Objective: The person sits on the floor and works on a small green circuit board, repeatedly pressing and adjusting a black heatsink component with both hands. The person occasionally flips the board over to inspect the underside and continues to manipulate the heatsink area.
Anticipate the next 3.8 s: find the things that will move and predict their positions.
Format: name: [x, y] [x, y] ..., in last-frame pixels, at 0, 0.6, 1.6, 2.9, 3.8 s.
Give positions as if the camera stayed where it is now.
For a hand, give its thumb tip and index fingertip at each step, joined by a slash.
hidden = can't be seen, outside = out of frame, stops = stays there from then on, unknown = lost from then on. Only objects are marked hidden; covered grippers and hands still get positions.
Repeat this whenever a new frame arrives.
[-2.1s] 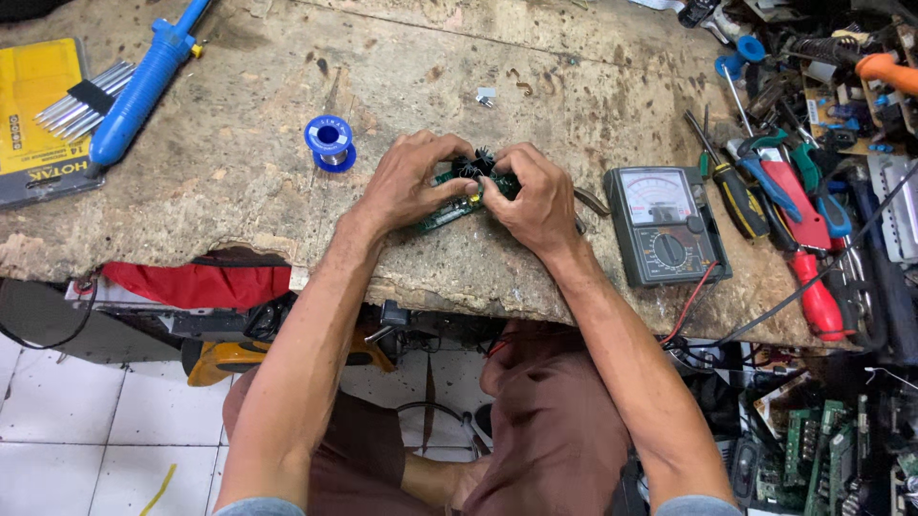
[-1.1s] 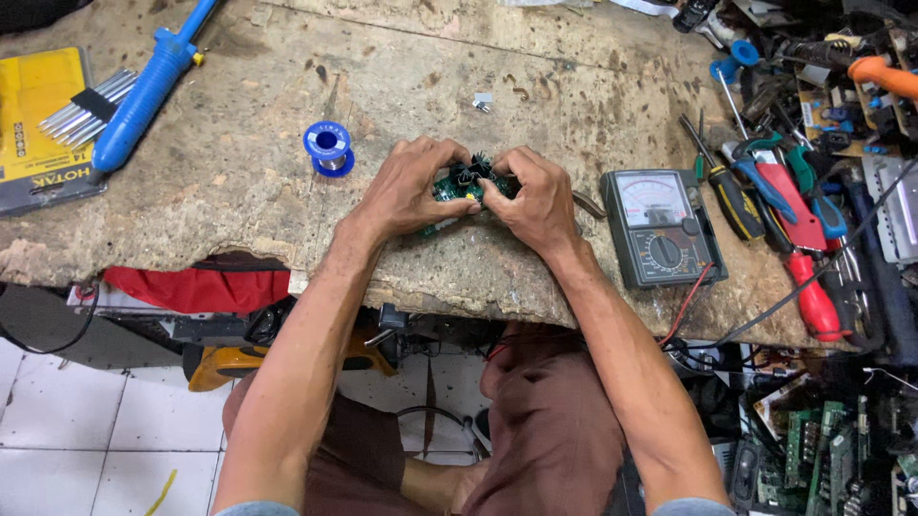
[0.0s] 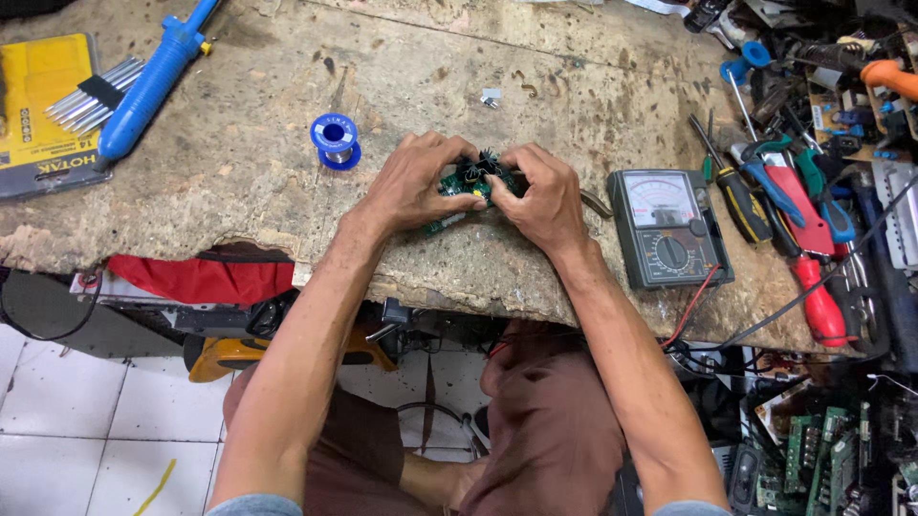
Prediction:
green circuit board with black heatsink: [472, 188] [474, 186] [475, 170] [472, 176] [472, 166]
left hand: [479, 205]/[478, 162] [479, 186]/[487, 158] [474, 181]/[480, 149] [475, 206]/[462, 152] [469, 193]/[467, 150]
right hand: [491, 176]/[502, 168] [482, 181]/[497, 140] [477, 178]/[501, 147] [485, 180]/[500, 171] [479, 180]/[496, 146]

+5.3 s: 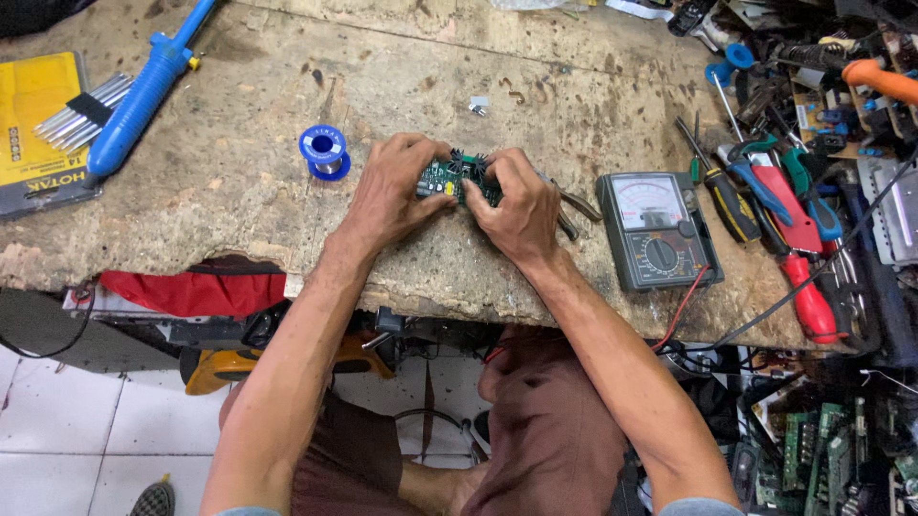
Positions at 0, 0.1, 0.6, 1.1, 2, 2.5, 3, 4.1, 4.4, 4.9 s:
right hand: [467, 183]/[489, 184] [467, 183]/[490, 182] [466, 176]/[493, 180] [461, 178]/[487, 178] [468, 177]/[493, 181] [469, 174]/[493, 176] [468, 171]/[492, 166] [472, 171]/[497, 173] [472, 170]/[493, 170] [477, 170]/[487, 164]

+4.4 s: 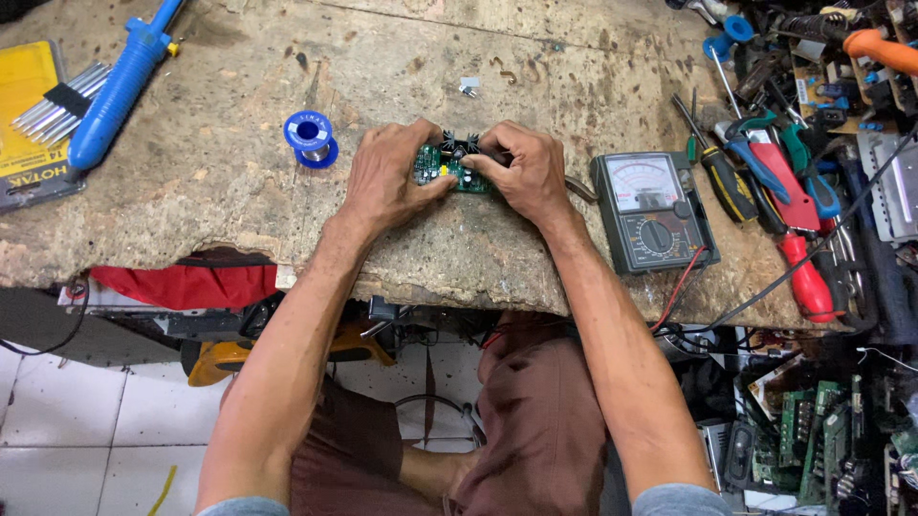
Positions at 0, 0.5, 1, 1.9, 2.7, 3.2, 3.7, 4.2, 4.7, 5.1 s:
right hand: [462, 155]/[483, 155] [466, 155]/[477, 148] [468, 166]/[477, 156] [467, 165]/[483, 155] [465, 160]/[490, 154] [463, 160]/[486, 158] [458, 166]/[484, 156] [465, 165]/[488, 163] [461, 165]/[486, 164] [489, 152]/[482, 150]

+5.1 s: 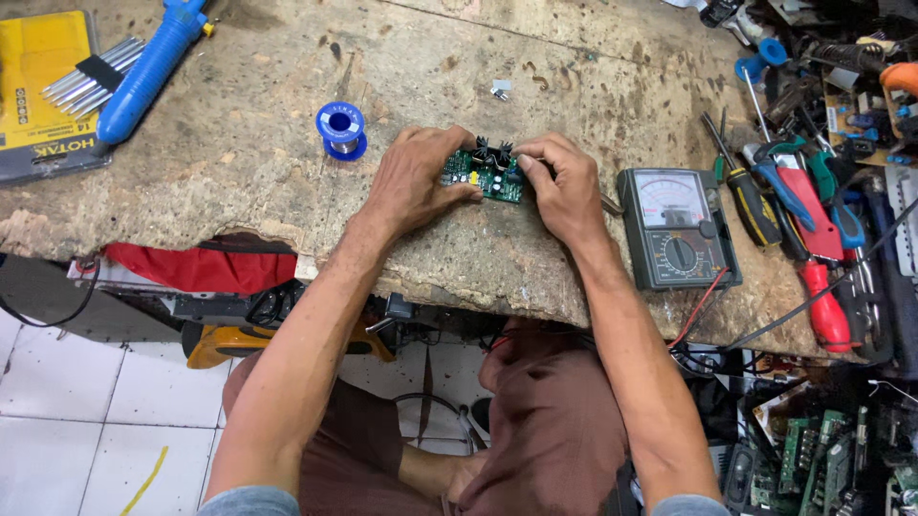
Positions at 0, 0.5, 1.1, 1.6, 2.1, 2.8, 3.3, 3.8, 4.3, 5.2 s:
right hand: [521, 157]/[514, 156] [502, 167]/[512, 162] [503, 169]/[520, 169] [496, 168]/[520, 170] [485, 172]/[510, 166] [488, 176]/[512, 176] [491, 169]/[506, 168] [489, 173]/[508, 175] [491, 171]/[508, 171] [500, 171]/[513, 167]

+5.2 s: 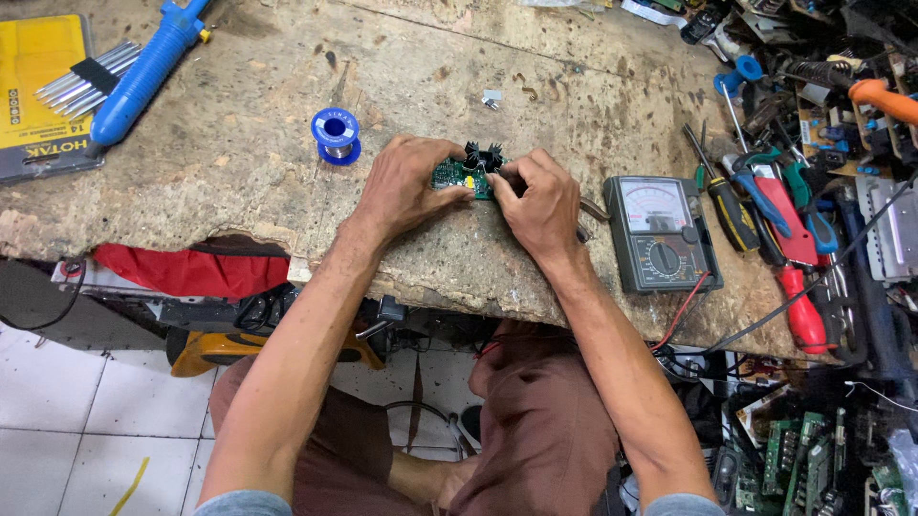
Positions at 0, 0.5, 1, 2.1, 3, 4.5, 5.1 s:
left hand: [468, 194]/[466, 158] [472, 186]/[467, 158] [460, 167]/[465, 161] stops

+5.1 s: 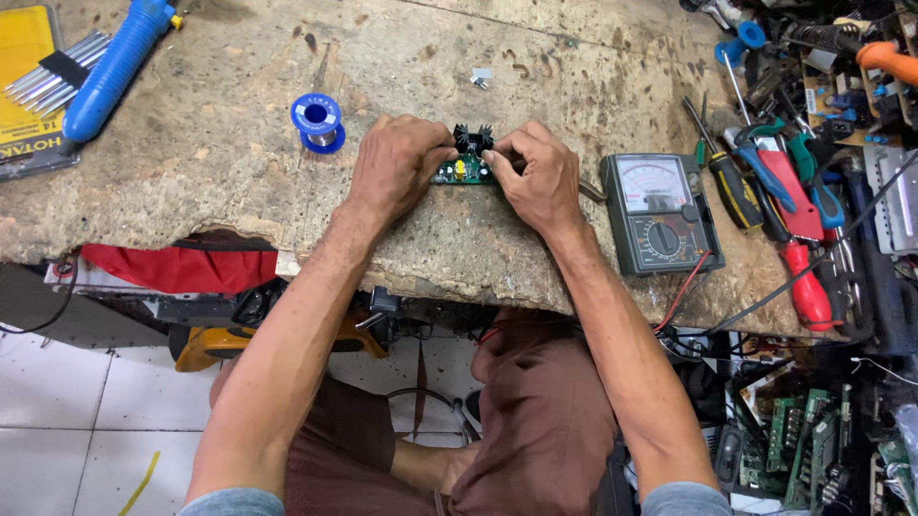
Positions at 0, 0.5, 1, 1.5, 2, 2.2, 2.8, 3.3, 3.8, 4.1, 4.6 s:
left hand: [453, 151]/[450, 151] [451, 155]/[450, 149] [445, 158]/[450, 146] [452, 159]/[448, 147] [449, 161]/[446, 144] [453, 160]/[447, 146] [445, 163]/[440, 158] [448, 167]/[446, 150] [449, 166]/[446, 154] [460, 173]/[447, 147] [460, 187]/[453, 152]
right hand: [488, 150]/[491, 151] [491, 153]/[495, 155] [492, 159]/[492, 152] [492, 160]/[492, 161] [483, 163]/[491, 146] [475, 160]/[487, 133] [486, 150]/[472, 141] [473, 167]/[479, 162] [468, 172]/[473, 176] [471, 166]/[475, 168] [470, 168]/[475, 176]

